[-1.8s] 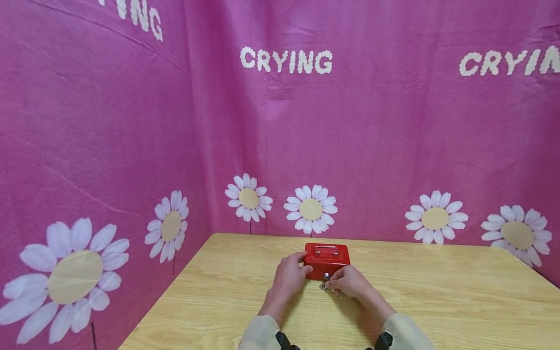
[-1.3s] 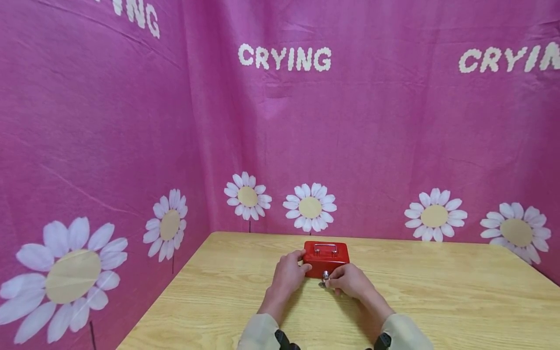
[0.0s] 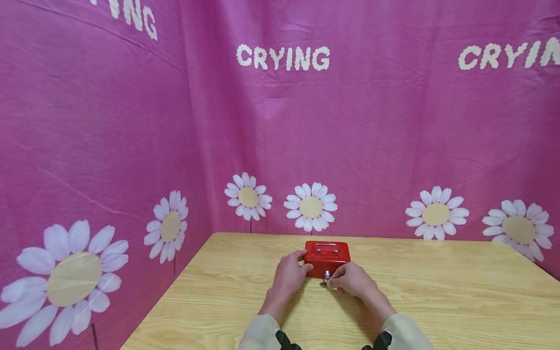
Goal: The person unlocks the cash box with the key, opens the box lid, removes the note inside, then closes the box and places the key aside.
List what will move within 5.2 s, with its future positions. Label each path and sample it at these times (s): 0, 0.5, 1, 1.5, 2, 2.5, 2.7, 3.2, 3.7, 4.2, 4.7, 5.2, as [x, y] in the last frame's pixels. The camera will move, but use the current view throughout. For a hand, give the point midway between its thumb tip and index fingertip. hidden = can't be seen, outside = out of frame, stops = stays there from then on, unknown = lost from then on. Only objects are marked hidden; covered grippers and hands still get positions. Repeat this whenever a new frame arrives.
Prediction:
right hand: [331, 281] [335, 273] [338, 261] [346, 255] [350, 256] [350, 261] stops

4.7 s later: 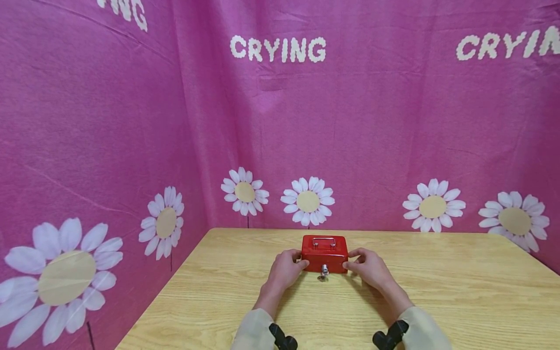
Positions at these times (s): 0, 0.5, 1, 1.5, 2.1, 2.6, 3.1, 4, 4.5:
left hand: [309, 253] [309, 253] [309, 253] [308, 252] [308, 250] [309, 247] [310, 246] [312, 244] [313, 241]
right hand: [347, 257] [347, 256] [347, 256] [347, 256] [347, 254] [346, 249] [346, 247] [345, 241] [345, 239]

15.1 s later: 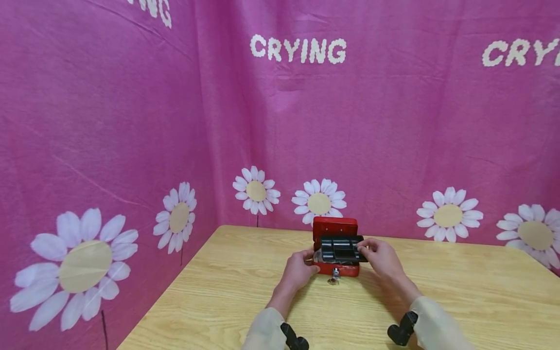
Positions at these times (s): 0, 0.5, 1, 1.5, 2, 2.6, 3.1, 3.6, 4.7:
black plastic coin tray: [343, 250] [355, 251] [368, 252] [380, 253] [388, 254] [387, 256] [382, 256] stops
right hand: [358, 245] [371, 246] [383, 248] [395, 250] [403, 250] [403, 251] [397, 250] [395, 251] [376, 245]

